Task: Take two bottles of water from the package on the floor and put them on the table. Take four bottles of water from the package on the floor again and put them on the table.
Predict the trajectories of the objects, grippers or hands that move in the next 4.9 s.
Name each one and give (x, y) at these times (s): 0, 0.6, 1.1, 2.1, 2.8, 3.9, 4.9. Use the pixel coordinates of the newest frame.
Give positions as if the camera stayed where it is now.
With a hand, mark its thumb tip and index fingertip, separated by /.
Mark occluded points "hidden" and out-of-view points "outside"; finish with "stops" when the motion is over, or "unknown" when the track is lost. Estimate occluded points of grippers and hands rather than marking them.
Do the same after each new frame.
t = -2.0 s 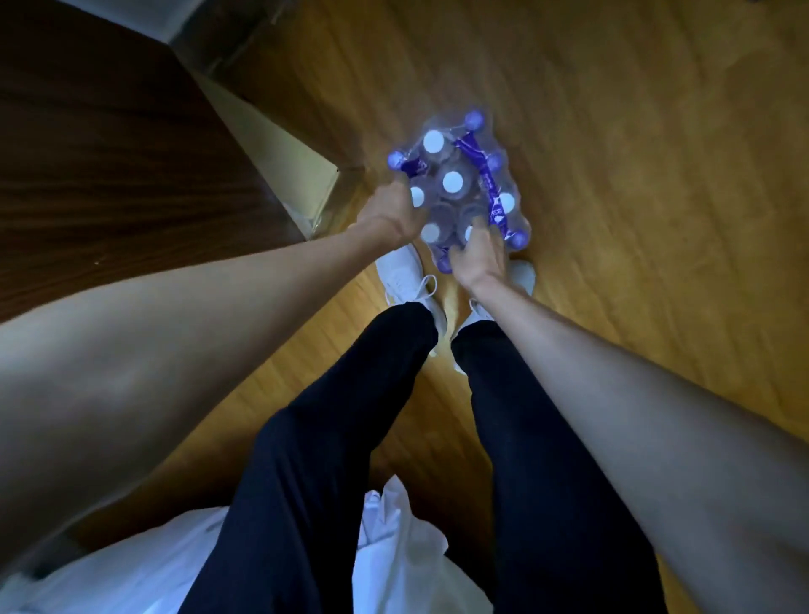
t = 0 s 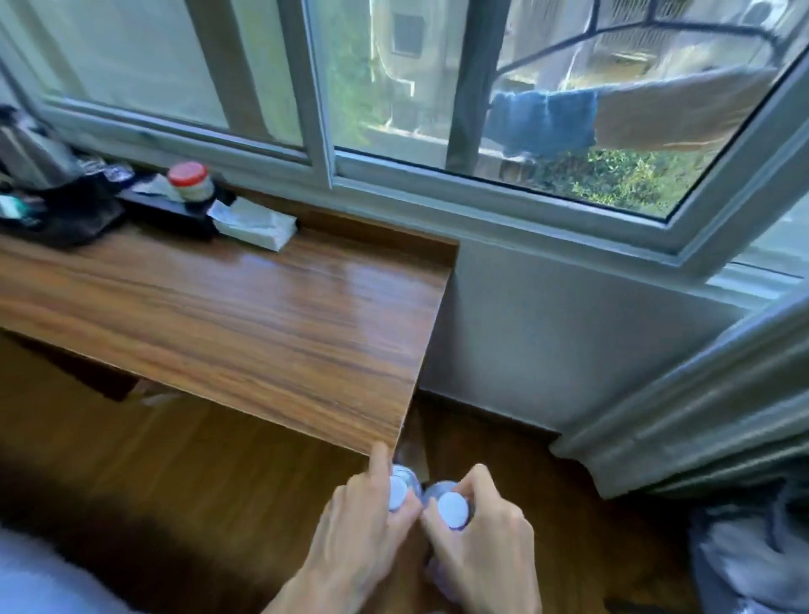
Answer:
clear water bottle with blue label: (399, 494) (150, 368) (85, 272) (114, 198) stops
clear water bottle with blue label: (446, 522) (183, 375) (106, 270) (124, 199) (130, 193) (139, 203) (139, 203)
left hand: (422, 481)/(397, 451) (127, 308)/(81, 310) (60, 211)/(27, 211) (90, 155)/(80, 152) (91, 162)/(90, 147) (224, 338)/(253, 320) (470, 517)/(468, 507)
right hand: (417, 494)/(450, 495) (126, 322)/(180, 325) (52, 216)/(100, 224) (99, 159)/(120, 166) (101, 156)/(128, 159) (226, 361)/(276, 363) (461, 556)/(475, 575)

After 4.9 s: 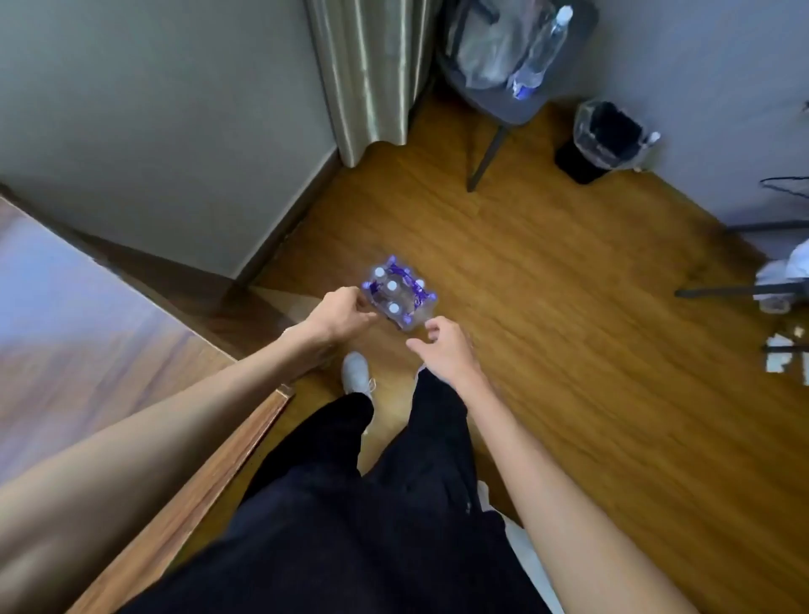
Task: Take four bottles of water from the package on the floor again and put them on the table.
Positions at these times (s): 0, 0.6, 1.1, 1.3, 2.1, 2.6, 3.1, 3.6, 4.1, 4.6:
clear water bottle with blue label: (394, 309) (394, 309) (395, 305) (395, 302) (397, 291) (427, 288) (289, 503) outside outside outside
clear water bottle with blue label: (393, 290) (393, 290) (393, 285) (391, 287) (415, 271) (474, 271) (379, 474) outside outside outside
left hand: (376, 313)/(367, 308) (412, 289)/(407, 297) (401, 301)/(386, 297) (398, 305)/(387, 301) (399, 291)/(390, 294) (434, 273)/(414, 285) (237, 497)/(192, 555) outside outside outside
right hand: (406, 339)/(425, 325) (421, 294)/(424, 292) (399, 292)/(397, 281) (387, 290)/(391, 274) (413, 276)/(421, 268) (450, 276)/(467, 254) (290, 477)/(314, 410) outside outside outside

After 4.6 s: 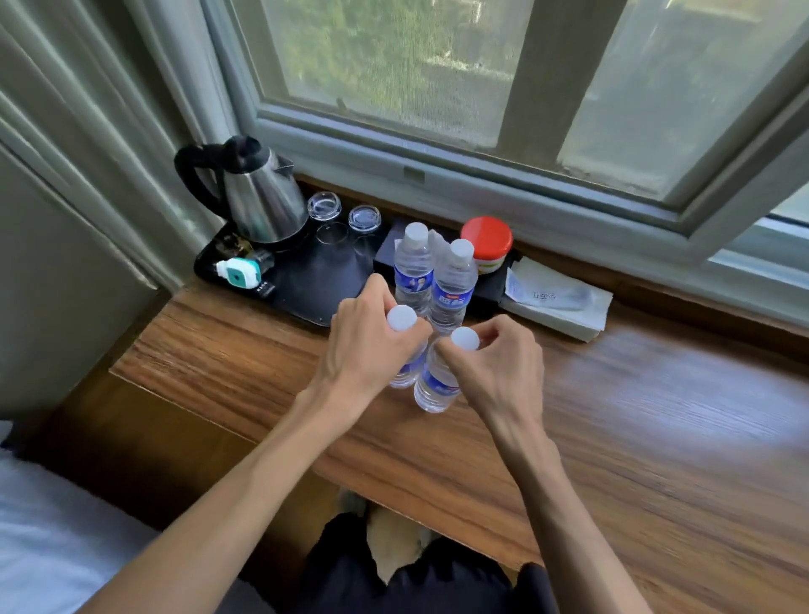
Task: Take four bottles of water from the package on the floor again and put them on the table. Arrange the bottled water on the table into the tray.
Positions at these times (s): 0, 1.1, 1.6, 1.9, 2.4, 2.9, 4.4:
clear water bottle with blue label: (406, 352) (389, 299) (389, 298) (388, 297) (394, 302) (394, 298) (295, 211)
clear water bottle with blue label: (444, 373) (424, 313) (423, 312) (422, 313) (433, 320) (437, 319) (329, 224)
left hand: (424, 318)/(389, 313) (413, 274)/(387, 263) (417, 284)/(390, 269) (406, 293)/(391, 268) (393, 334)/(385, 286) (415, 328)/(404, 287) (312, 233)/(290, 214)
right hand: (443, 334)/(464, 338) (425, 277)/(451, 282) (431, 279)/(454, 284) (420, 288)/(447, 286) (416, 337)/(461, 317) (413, 332)/(451, 306) (310, 235)/(345, 224)

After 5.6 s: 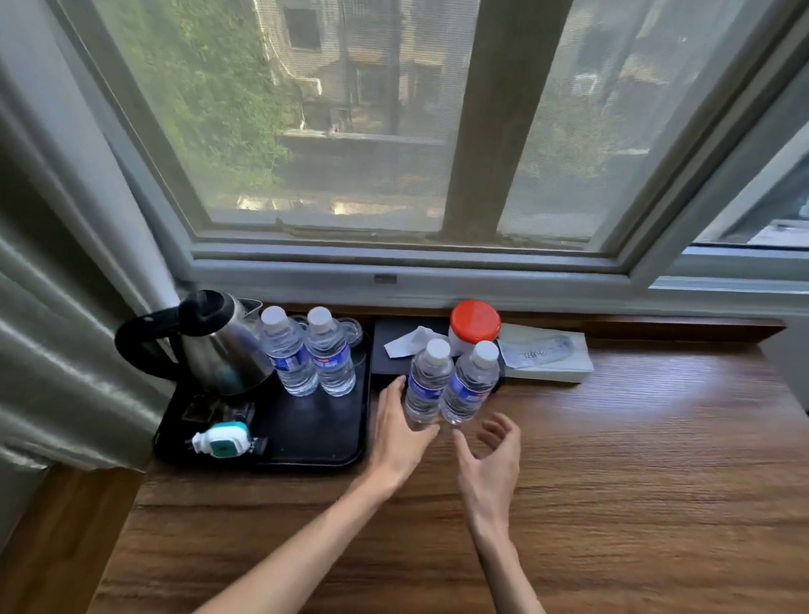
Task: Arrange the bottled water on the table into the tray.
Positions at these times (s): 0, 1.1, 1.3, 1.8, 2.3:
clear water bottle with blue label: (427, 384) (308, 401) (275, 400) (282, 383) (283, 383)
clear water bottle with blue label: (469, 384) (357, 397) (320, 395) (324, 384) (325, 383)
left hand: (442, 427)/(409, 380) (332, 425)/(301, 388) (299, 423)/(269, 391) (300, 405)/(274, 379) (301, 407)/(270, 386)
right hand: (453, 430)/(488, 412) (337, 424)/(368, 379) (300, 420)/(326, 387) (299, 404)/(333, 376) (300, 403)/(336, 376)

